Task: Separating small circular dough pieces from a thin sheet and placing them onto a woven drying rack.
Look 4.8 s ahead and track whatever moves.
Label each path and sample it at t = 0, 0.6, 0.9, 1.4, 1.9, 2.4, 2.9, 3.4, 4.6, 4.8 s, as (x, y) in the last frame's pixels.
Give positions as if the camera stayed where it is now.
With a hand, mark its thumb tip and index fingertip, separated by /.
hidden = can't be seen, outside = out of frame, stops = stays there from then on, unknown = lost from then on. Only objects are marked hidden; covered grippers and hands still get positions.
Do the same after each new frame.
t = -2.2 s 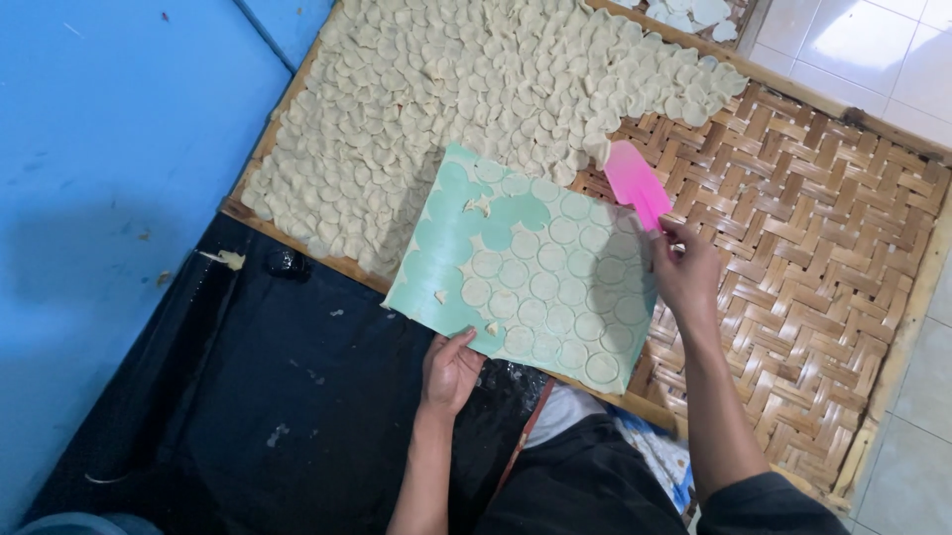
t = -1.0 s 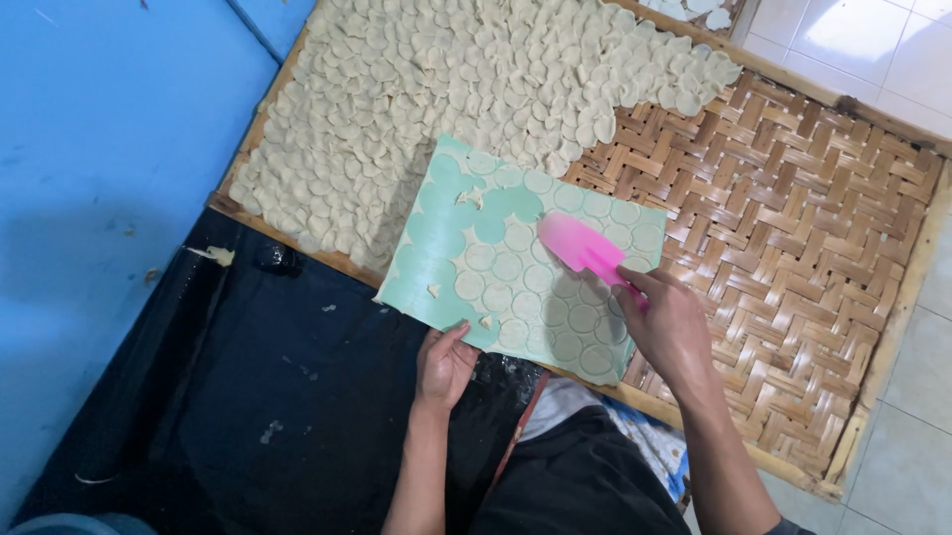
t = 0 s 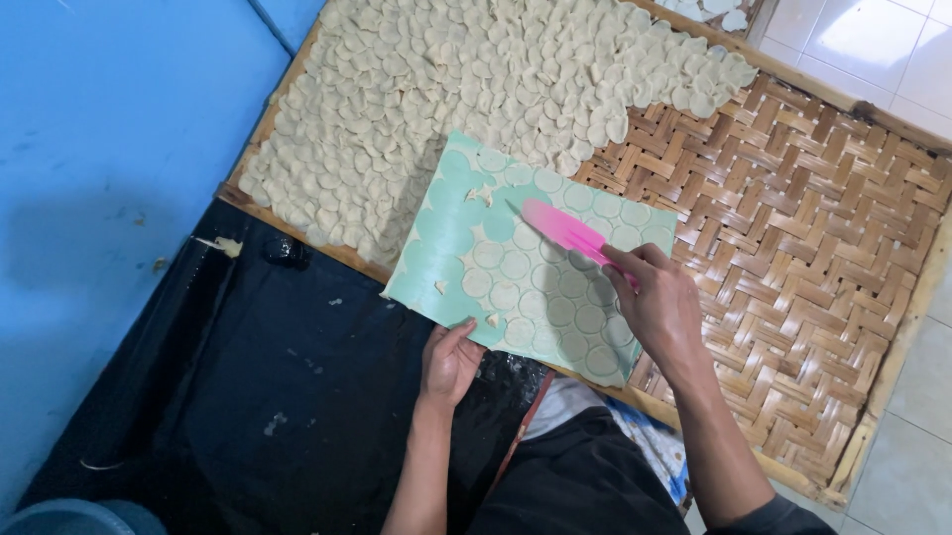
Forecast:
pink plastic spatula: (573, 235) (586, 226) (587, 240) (581, 246) (564, 248) (603, 215) (676, 138) (685, 128) (627, 243) (624, 241)
round dough piece: (527, 235) (528, 235) (528, 235) (528, 232) (519, 228) (557, 188) (639, 104) (635, 110) hidden hidden
right hand: (607, 269)/(602, 249) (617, 265)/(616, 244) (620, 279)/(620, 259) (618, 279)/(618, 262) (610, 286)/(600, 272) (632, 255)/(633, 247) (687, 177)/(699, 166) (701, 181)/(709, 158) (652, 281)/(655, 265) (646, 281)/(652, 266)

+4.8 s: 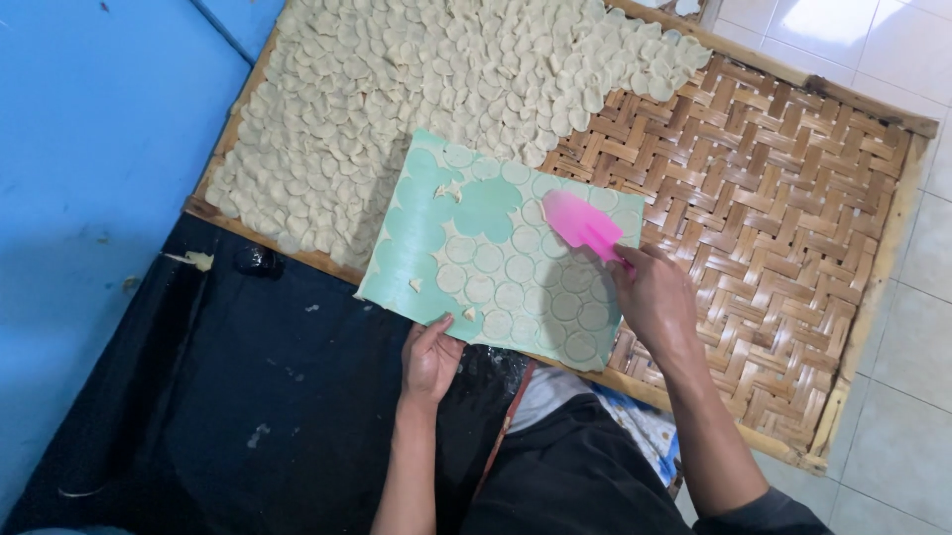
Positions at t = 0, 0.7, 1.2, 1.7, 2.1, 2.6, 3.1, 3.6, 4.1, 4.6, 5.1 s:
green plastic sheet with cut dough: (503, 250) (503, 262) (508, 298) (500, 299) (498, 299) (496, 296) (500, 292) (498, 293) (503, 295) stops
pink plastic spatula: (588, 227) (575, 230) (600, 213) (508, 281) (524, 256) (515, 281) (517, 280) (541, 263) (521, 258) (590, 178) (599, 158)
round dough piece: (535, 213) (527, 210) (542, 189) (449, 283) (464, 260) (463, 257) (465, 252) (465, 257) (467, 259) (537, 163) (533, 159)
left hand: (447, 316)/(456, 293) (459, 331)/(467, 303) (475, 390)/(483, 354) (476, 393)/(481, 361) (474, 393)/(484, 365) (474, 391)/(481, 362) (478, 388)/(486, 363) (476, 390)/(485, 362) (479, 389)/(488, 361) stops
right hand: (611, 265)/(616, 250) (611, 271)/(607, 256) (648, 270)/(638, 255) (562, 314)/(557, 297) (563, 289)/(567, 272) (564, 311)/(559, 290) (568, 308)/(562, 289) (582, 296)/(581, 273) (569, 281)/(570, 266) (626, 222)/(635, 208) (637, 205)/(638, 179)

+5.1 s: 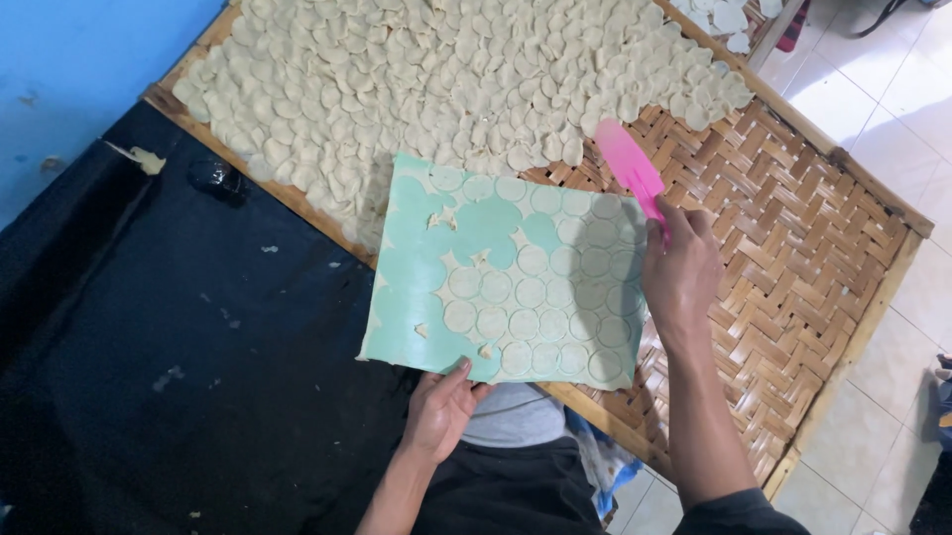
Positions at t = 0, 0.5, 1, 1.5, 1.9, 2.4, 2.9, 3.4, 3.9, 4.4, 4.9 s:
pink plastic spatula: (632, 169) (580, 217) (572, 209) (562, 215) (627, 182) (648, 167) (552, 208) (536, 208) (552, 211) (635, 167) (655, 167)
round dough piece: (547, 199) (537, 195) (526, 192) (516, 188) (589, 148) (591, 143) hidden hidden hidden hidden hidden
round dough piece: (510, 187) (513, 191) (512, 190) (512, 193) (513, 194) (513, 192) (503, 187) (493, 182) (512, 181) (605, 133) (607, 141)
right hand: (655, 221)/(661, 199) (603, 260)/(610, 241) (598, 251)/(601, 233) (596, 261)/(594, 251) (644, 228)/(652, 215) (664, 222)/(672, 198) (580, 252)/(583, 232) (568, 250)/(570, 230) (587, 259)/(579, 249) (657, 217)/(658, 207) (674, 217)/(681, 196)

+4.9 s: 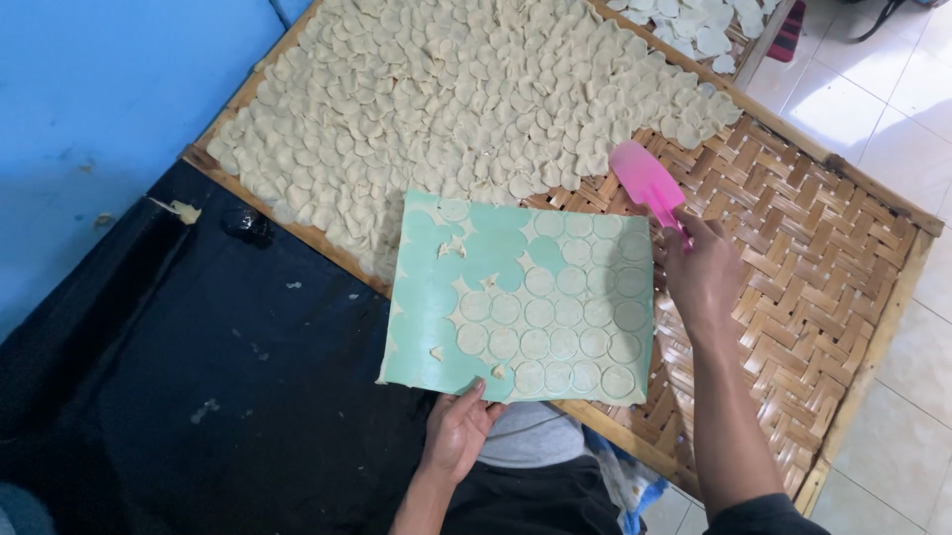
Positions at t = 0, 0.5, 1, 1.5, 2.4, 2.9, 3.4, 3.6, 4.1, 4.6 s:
pink plastic spatula: (650, 184) (526, 231) (507, 225) (502, 227) (644, 188) (668, 187) (611, 243) (609, 245) (592, 249) (601, 236)
round dough piece: (454, 210) (456, 209) (453, 211) (459, 204) (613, 155) (614, 163) hidden hidden hidden hidden
round dough piece: hidden hidden hidden hidden (549, 225) (548, 226) (548, 222) (548, 224) (547, 225) (558, 206)
right hand: (673, 231)/(680, 210) (565, 276)/(562, 251) (545, 262)/(542, 244) (540, 269)/(535, 257) (664, 232)/(669, 222) (684, 235)/(693, 214) (636, 287)/(641, 269) (633, 288)/(638, 270) (621, 289)/(624, 270) (633, 284)/(629, 273)

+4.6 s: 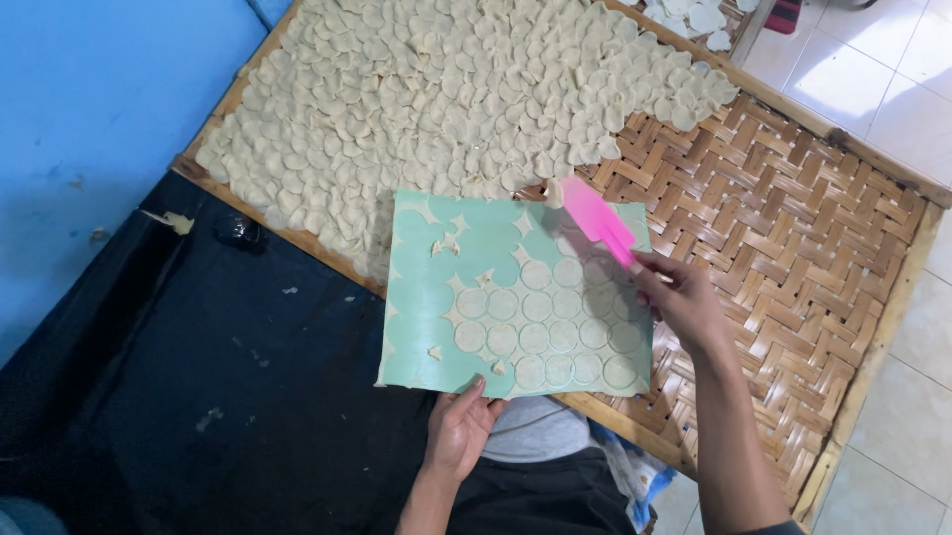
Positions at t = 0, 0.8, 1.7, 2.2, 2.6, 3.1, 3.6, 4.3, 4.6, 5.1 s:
pink plastic spatula: (599, 221) (664, 159) (606, 262) (631, 243) (625, 240) (622, 223) (664, 165) (604, 242) (633, 256) (630, 262)
round dough piece: (553, 193) (626, 128) hidden hidden hidden hidden hidden hidden hidden hidden
round dough piece: hidden (573, 214) (571, 217) (570, 218) (570, 218) (579, 194) (629, 134) (625, 145) hidden hidden
right hand: (634, 270)/(630, 258) (678, 207)/(691, 187) (633, 308)/(640, 289) (653, 290)/(660, 271) (649, 288)/(656, 270) (650, 274)/(647, 264) (680, 210)/(677, 206) (640, 286)/(643, 265) (661, 300)/(668, 280) (661, 303)/(666, 285)

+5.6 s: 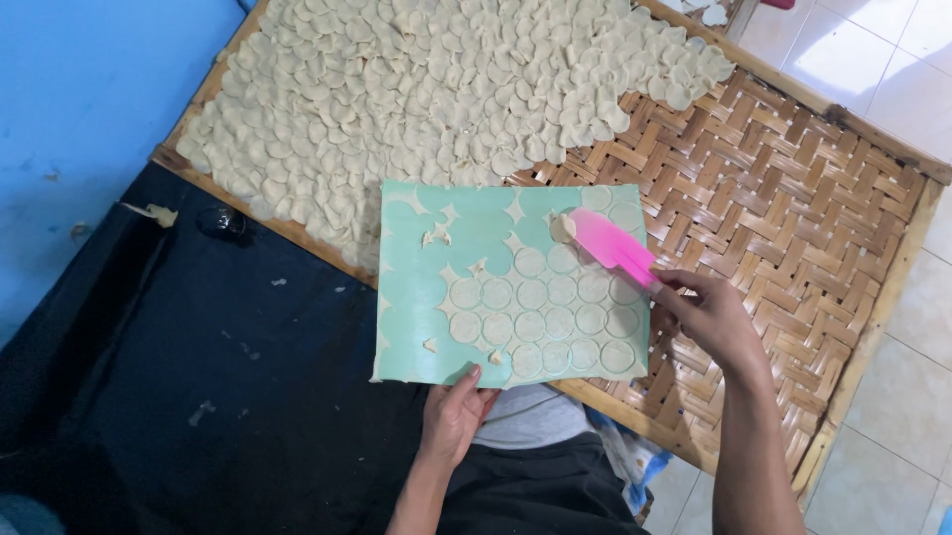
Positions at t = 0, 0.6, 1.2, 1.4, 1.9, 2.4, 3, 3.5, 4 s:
pink plastic spatula: (613, 248) (631, 226) (624, 228) (612, 228) (586, 216) (630, 228) (602, 242) (663, 144) (664, 123)
round dough piece: (562, 227) (583, 198) (561, 223) (558, 225) (555, 227) (562, 222) (550, 226) (627, 111) (618, 101)
right hand: (655, 290)/(651, 280) (673, 274)/(664, 265) (661, 267)/(665, 249) (648, 273)/(652, 251) (622, 257)/(621, 237) (661, 268)/(668, 251) (649, 278)/(646, 261) (685, 193)/(689, 181) (686, 167)/(693, 146)

